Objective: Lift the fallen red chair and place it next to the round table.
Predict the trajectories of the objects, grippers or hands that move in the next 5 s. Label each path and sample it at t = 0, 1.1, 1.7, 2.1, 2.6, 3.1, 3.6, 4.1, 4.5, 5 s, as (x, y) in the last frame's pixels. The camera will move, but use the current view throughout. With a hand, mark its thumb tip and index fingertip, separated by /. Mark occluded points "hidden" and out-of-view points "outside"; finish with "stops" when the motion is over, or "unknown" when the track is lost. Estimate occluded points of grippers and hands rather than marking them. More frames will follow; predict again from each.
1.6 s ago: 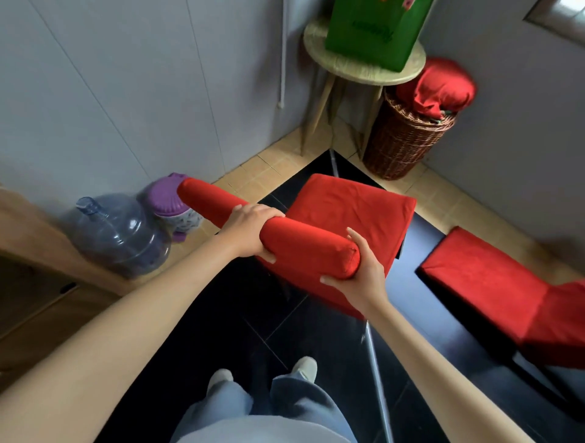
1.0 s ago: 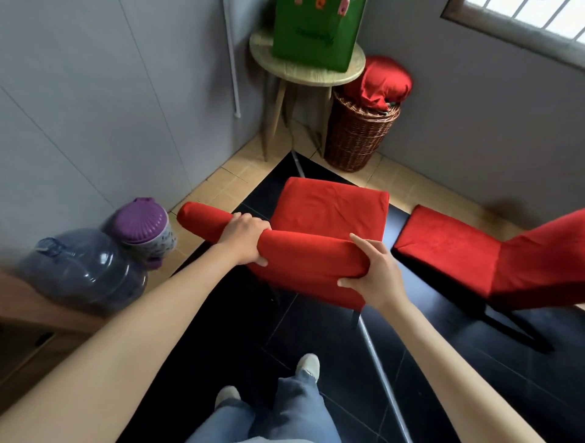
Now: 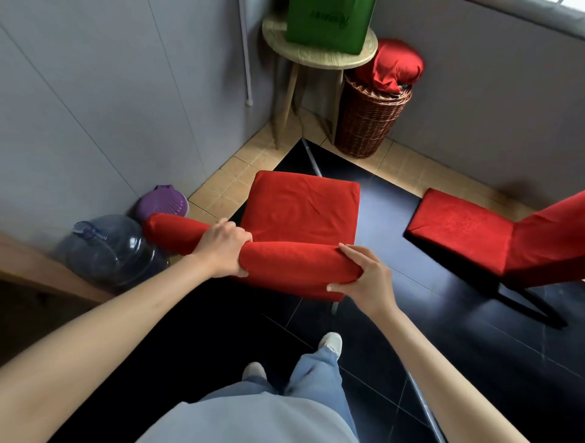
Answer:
red covered chair: (282, 242) (238, 244) (231, 233) (231, 233) (231, 233) (231, 233) (231, 233) hidden hidden hidden
left hand: (250, 274)/(247, 246) (218, 284)/(224, 245) (302, 257)/(303, 228) (429, 245)/(429, 223) (507, 235)/(502, 218) (520, 197)/(514, 185) (517, 198)/(506, 189) (477, 227)/(461, 219) (458, 244)/(442, 232) (446, 239)/(427, 236)
right hand: (324, 290)/(336, 245) (287, 305)/(306, 260) (357, 308)/(381, 257) (468, 299)/(498, 266) (549, 273)/(576, 253) (561, 223)/(580, 220) (548, 219)/(558, 223) (496, 235)/(506, 242) (477, 251)/(494, 259) (475, 254)/(493, 271)

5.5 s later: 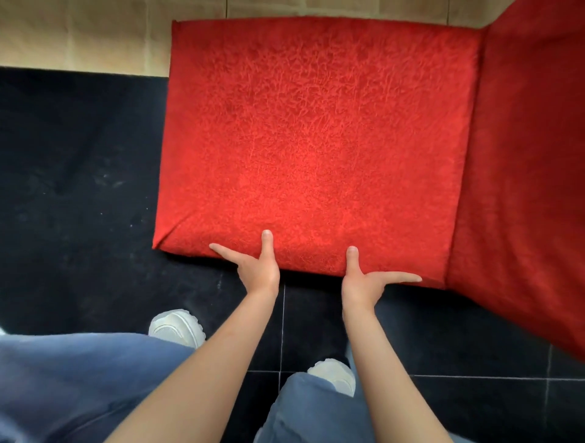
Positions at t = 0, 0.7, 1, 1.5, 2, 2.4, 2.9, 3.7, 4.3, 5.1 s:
red covered chair: (425, 160) (425, 160) (425, 160) (425, 160) (435, 164) (449, 153) (451, 150) (405, 201) (304, 272) (217, 310)
left hand: (265, 231)/(212, 248) (266, 226)/(215, 250) (267, 226)/(218, 256) (272, 225)/(214, 254) (269, 224)/(213, 256) (268, 215)/(204, 254) (261, 219)/(183, 266) (138, 287)/(25, 355) outside outside
right hand: (353, 245)/(417, 282) (351, 239)/(404, 265) (351, 234)/(413, 274) (349, 232)/(419, 276) (351, 233)/(418, 278) (362, 224)/(439, 276) (367, 226)/(467, 278) (284, 294)/(434, 362) (133, 373)/outside outside

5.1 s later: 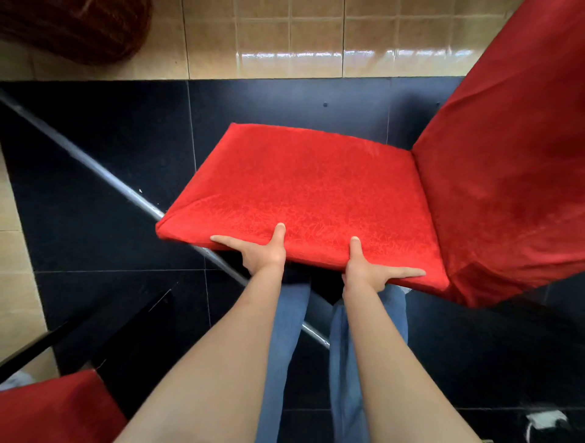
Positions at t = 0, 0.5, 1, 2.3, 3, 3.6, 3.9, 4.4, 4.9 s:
red covered chair: (416, 206) (455, 166) (488, 112) (460, 95) (398, 79) (389, 89) (389, 91) (396, 84) (407, 76)
left hand: (282, 221)/(212, 240) (294, 178)/(213, 196) (308, 130)/(222, 147) (264, 148)/(215, 114) (208, 149)/(189, 106) (211, 146)/(189, 107) (209, 151)/(192, 108) (211, 147)/(195, 104) (211, 141)/(191, 94)
right hand: (351, 234)/(419, 273) (371, 193)/(450, 226) (393, 143)/(472, 172) (383, 115)/(444, 135) (265, 161)/(283, 96) (273, 155)/(284, 98) (273, 155)/(285, 105) (291, 145)/(303, 117) (288, 145)/(309, 106)

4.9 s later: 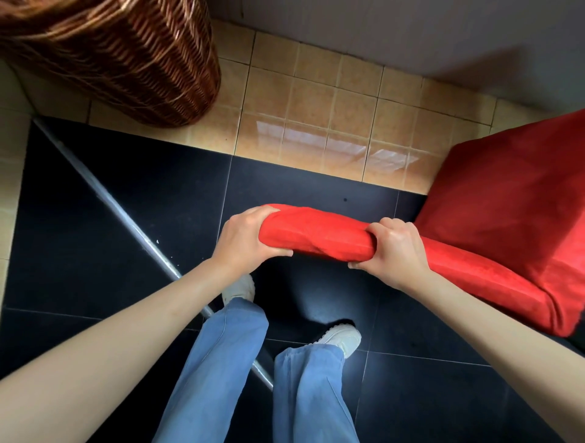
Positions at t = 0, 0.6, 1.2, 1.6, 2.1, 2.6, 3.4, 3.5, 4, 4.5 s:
red covered chair: (455, 245) (513, 260) outside outside outside hidden hidden hidden hidden hidden
left hand: (293, 255)/(282, 212) (325, 262)/(308, 216) (436, 346)/(423, 264) outside outside unknown
right hand: (350, 264)/(370, 236) (381, 272)/(403, 238) (499, 338)/(517, 287) outside outside outside outside unknown

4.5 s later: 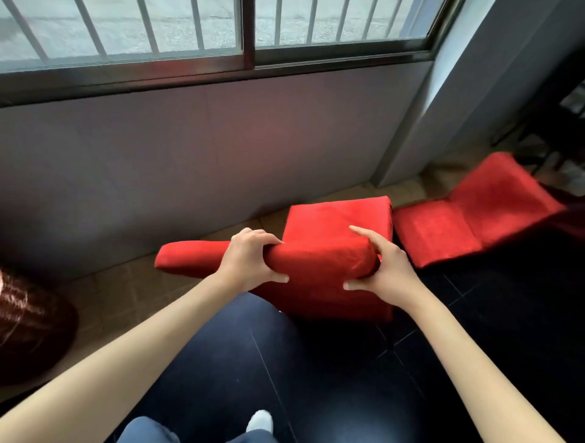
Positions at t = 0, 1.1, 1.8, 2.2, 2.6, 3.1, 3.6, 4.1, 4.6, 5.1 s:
red covered chair: (315, 263) (347, 275) (329, 298) (267, 325) (193, 359) (122, 392) (119, 398) (240, 292) stops
left hand: (288, 277)/(284, 243) (307, 266)/(309, 234) (304, 300)/(309, 263) (240, 327)/(248, 288) (166, 370)/(188, 324) (93, 404)/(119, 350) (87, 435)/(147, 351) outside/(270, 392) outside/(545, 440) (581, 373)/(579, 335)
right hand: (341, 290)/(345, 229) (389, 311)/(421, 260) (390, 362)/(423, 319) (322, 401)/(361, 354) outside/(282, 420) outside outside outside outside outside

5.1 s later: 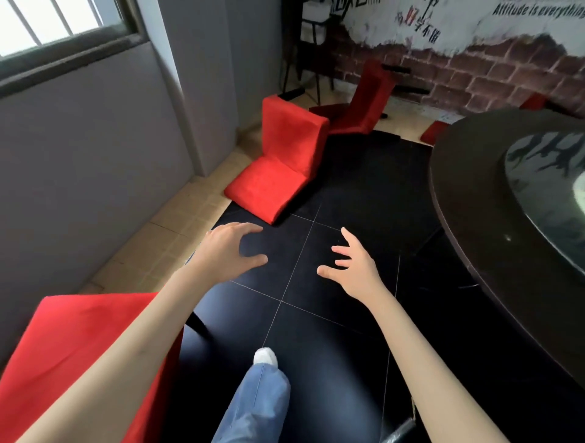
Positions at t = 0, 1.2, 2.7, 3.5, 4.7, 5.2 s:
left hand: (265, 255)/(261, 226) (300, 125)/(288, 117) (284, 189)/(275, 191) (288, 198)/(276, 207) (282, 195)/(280, 214) (281, 195)/(280, 214)
right hand: (315, 269)/(341, 227) (323, 119)/(324, 105) (295, 185)/(297, 178) (294, 188)/(304, 178) (290, 186)/(307, 180) (290, 188)/(308, 182)

